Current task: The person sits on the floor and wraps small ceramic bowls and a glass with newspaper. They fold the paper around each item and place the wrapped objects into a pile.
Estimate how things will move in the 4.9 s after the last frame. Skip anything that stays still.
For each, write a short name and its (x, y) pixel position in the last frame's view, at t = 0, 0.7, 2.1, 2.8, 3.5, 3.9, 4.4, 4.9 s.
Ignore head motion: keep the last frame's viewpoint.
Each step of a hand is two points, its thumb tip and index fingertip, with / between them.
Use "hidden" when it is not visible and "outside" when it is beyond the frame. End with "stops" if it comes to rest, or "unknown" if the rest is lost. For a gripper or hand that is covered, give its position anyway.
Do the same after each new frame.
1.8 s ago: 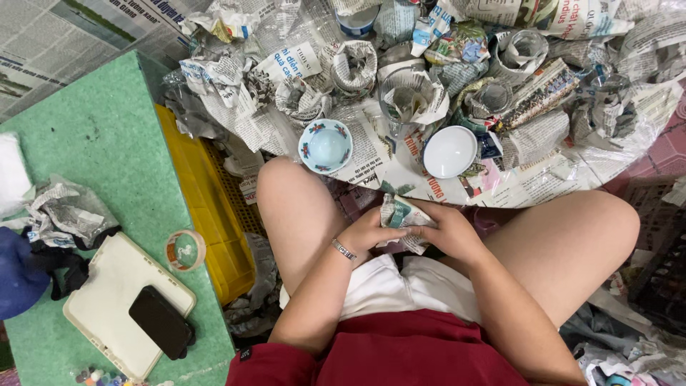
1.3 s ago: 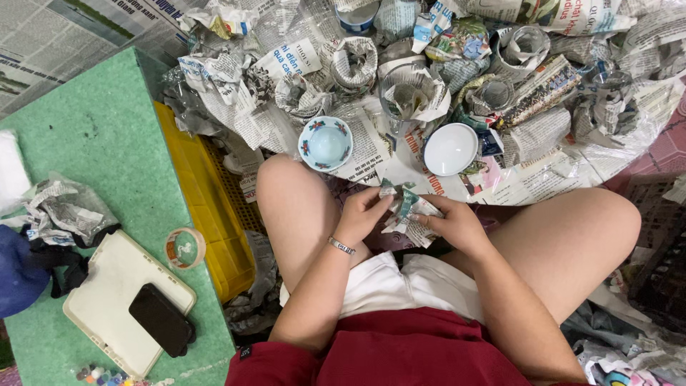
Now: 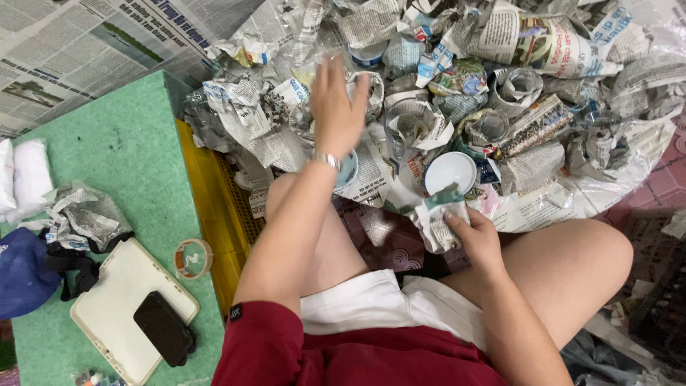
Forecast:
white bowl with dark blue rim: (450, 174) (450, 174) (450, 174) (450, 174) (450, 174) (453, 163) (467, 168) (456, 167)
newspaper piece with teal picture: (441, 220) (410, 221) (416, 221) (410, 213) (409, 205) (414, 187) (429, 170) hidden
left hand: (366, 71)/(336, 50) (403, 217)/(409, 214) (415, 227)/(400, 195) (405, 211)/(403, 205) (403, 212)/(405, 211) (412, 195)/(416, 194) (425, 180)/(429, 179) (438, 178)/(441, 179)
right hand: (449, 216)/(444, 210) (423, 223)/(425, 203) (418, 234)/(426, 223) (423, 216)/(426, 212) (439, 198)/(442, 193) (447, 197)/(452, 165) (471, 197)/(472, 184) (457, 196)/(450, 179)

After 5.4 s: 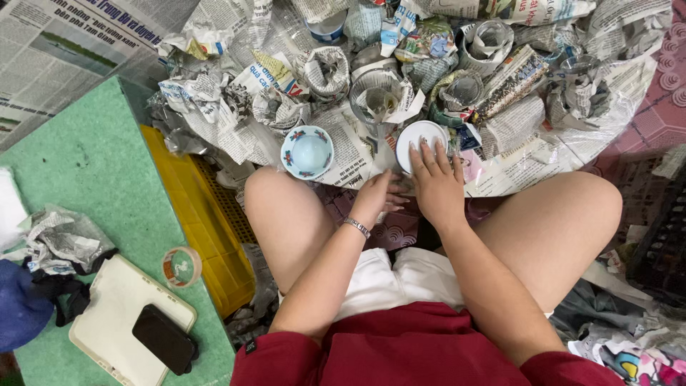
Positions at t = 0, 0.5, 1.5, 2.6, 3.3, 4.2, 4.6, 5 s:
gray text newspaper piece: (461, 90) (461, 90) (461, 90) (484, 128) (409, 204) (391, 204) (372, 204) (353, 200)
left hand: (388, 171)/(401, 177) (384, 176)/(398, 179) (393, 194)/(400, 193) (387, 201)/(397, 196) (408, 221)/(409, 197) (378, 206)/(376, 215) (343, 209)/(345, 225) (298, 208)/(315, 199)
right hand: (416, 173)/(413, 147) (413, 173)/(412, 144) (410, 178)/(409, 146) (487, 149)/(496, 142) (420, 202)/(425, 167) (403, 214)/(399, 197) (405, 219)/(397, 198) (413, 215)/(409, 187)

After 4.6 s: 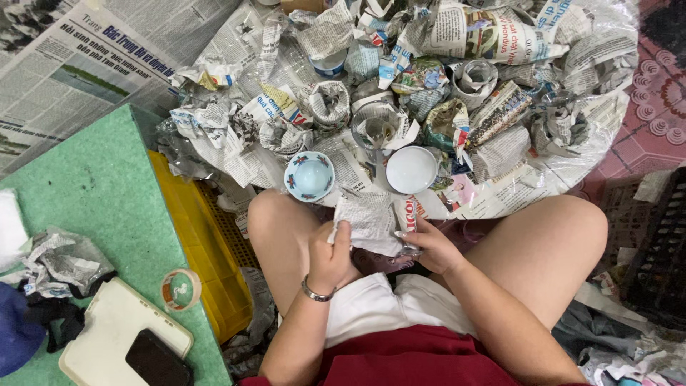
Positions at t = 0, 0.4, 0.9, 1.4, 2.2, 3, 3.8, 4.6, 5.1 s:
gray text newspaper piece: (371, 220) (353, 216) (300, 209) (354, 212) (394, 217) (404, 225) (401, 213) (398, 228) (393, 235)
small clear glass: (406, 222) (411, 220) (428, 218) (480, 181) (483, 176) stops
left hand: (345, 223)/(346, 239) (301, 223)/(317, 215) (278, 218)/(287, 194) (346, 216)/(354, 206) (368, 220)/(390, 210) (385, 227)/(382, 205) (388, 230)/(386, 215) (386, 227)/(389, 216) (386, 235)/(390, 233)
right hand: (404, 234)/(395, 214) (411, 230)/(407, 204) (429, 205)/(424, 195) (467, 181)/(483, 171) (417, 216)/(407, 209) (416, 216)/(420, 197) (428, 213)/(430, 187) (413, 229)/(400, 212) (399, 247)/(382, 225)

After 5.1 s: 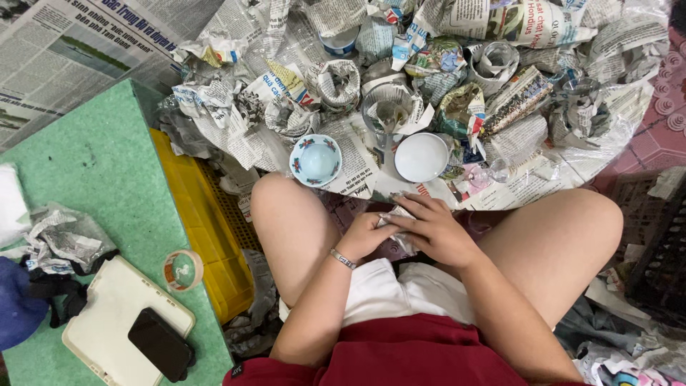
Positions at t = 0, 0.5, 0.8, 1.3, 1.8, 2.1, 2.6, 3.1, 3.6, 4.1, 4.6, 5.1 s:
light blue floral bowl: (315, 160) (315, 160) (315, 160) (315, 160) (315, 160) (315, 160) (315, 160) (315, 160) (321, 148) (343, 150) (335, 154) (338, 158)
gray text newspaper piece: (401, 226) (401, 217) (393, 224) (402, 218) (416, 196) (421, 194) (399, 179) hidden hidden hidden hidden hidden
left hand: (393, 226)/(397, 223) (392, 220)/(386, 183) (390, 214)/(382, 179) (398, 220)/(396, 208) (405, 184)/(397, 187) (414, 184)/(407, 182) (389, 183)/(392, 186) (363, 183)/(364, 178) (351, 184)/(356, 185) (352, 177)/(361, 178) (307, 150)/(290, 138) (299, 139)/(288, 134)
right hand: (407, 239)/(390, 216) (400, 230)/(402, 205) (397, 235)/(398, 208) (406, 226)/(410, 217) (426, 207)/(424, 208) (434, 200)/(437, 186) (419, 184)/(422, 174) (343, 190)/(329, 172) (337, 175)/(327, 168) (358, 175)/(349, 163) (365, 193)/(346, 172) (399, 226)/(388, 209)

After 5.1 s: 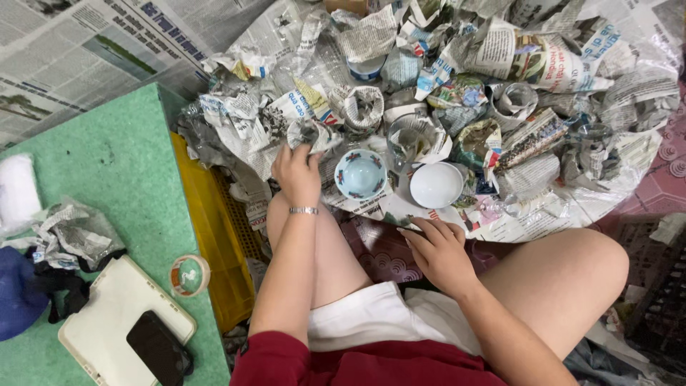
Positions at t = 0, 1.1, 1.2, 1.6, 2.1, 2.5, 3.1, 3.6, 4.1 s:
newspaper piece with red headline and blue photo: (312, 136) (412, 252) (410, 255) (409, 240) (416, 239) (417, 245) (420, 229) (407, 230) (416, 249)
left hand: (319, 154)/(308, 149) (400, 268)/(406, 255) (390, 265)/(403, 257) (409, 248)/(397, 230) (389, 228)/(387, 235) (407, 250)/(419, 236) (383, 225)/(386, 227) (398, 238)/(403, 230) (407, 263)/(409, 249)
right hand: (412, 245)/(403, 228) (428, 251)/(423, 230) (424, 260)/(419, 235) (427, 251)/(425, 228) (431, 255)/(432, 222) (425, 267)/(424, 231) (426, 250)/(438, 216) (424, 257)/(417, 228) (418, 253)/(418, 229)

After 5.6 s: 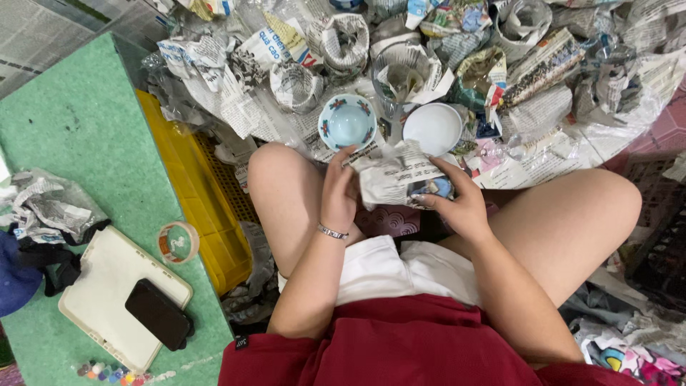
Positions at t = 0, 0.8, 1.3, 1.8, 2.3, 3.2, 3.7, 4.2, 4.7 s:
newspaper piece with red headline and blue photo: (402, 178) (409, 185) (414, 174) (412, 177) (408, 181) (409, 188) (412, 189) (412, 188) (422, 185)
small white ceramic cup: hidden hidden (350, 158) (240, 109) (251, 104) stops
left hand: (350, 168)/(351, 146) (391, 202)/(395, 191) (328, 172)/(332, 164) (256, 117)/(253, 122) (276, 125)/(261, 116) (399, 211)/(388, 169) (405, 207)/(399, 175) (404, 232)/(400, 191) (390, 221)/(405, 205)
right hand: (423, 199)/(433, 158) (435, 187)/(426, 185) (446, 179)/(436, 175) (447, 177)/(437, 175) (448, 180)/(442, 172) (451, 185)/(468, 154) (466, 165)/(455, 147) (452, 175)/(446, 159) (449, 179)/(448, 156)

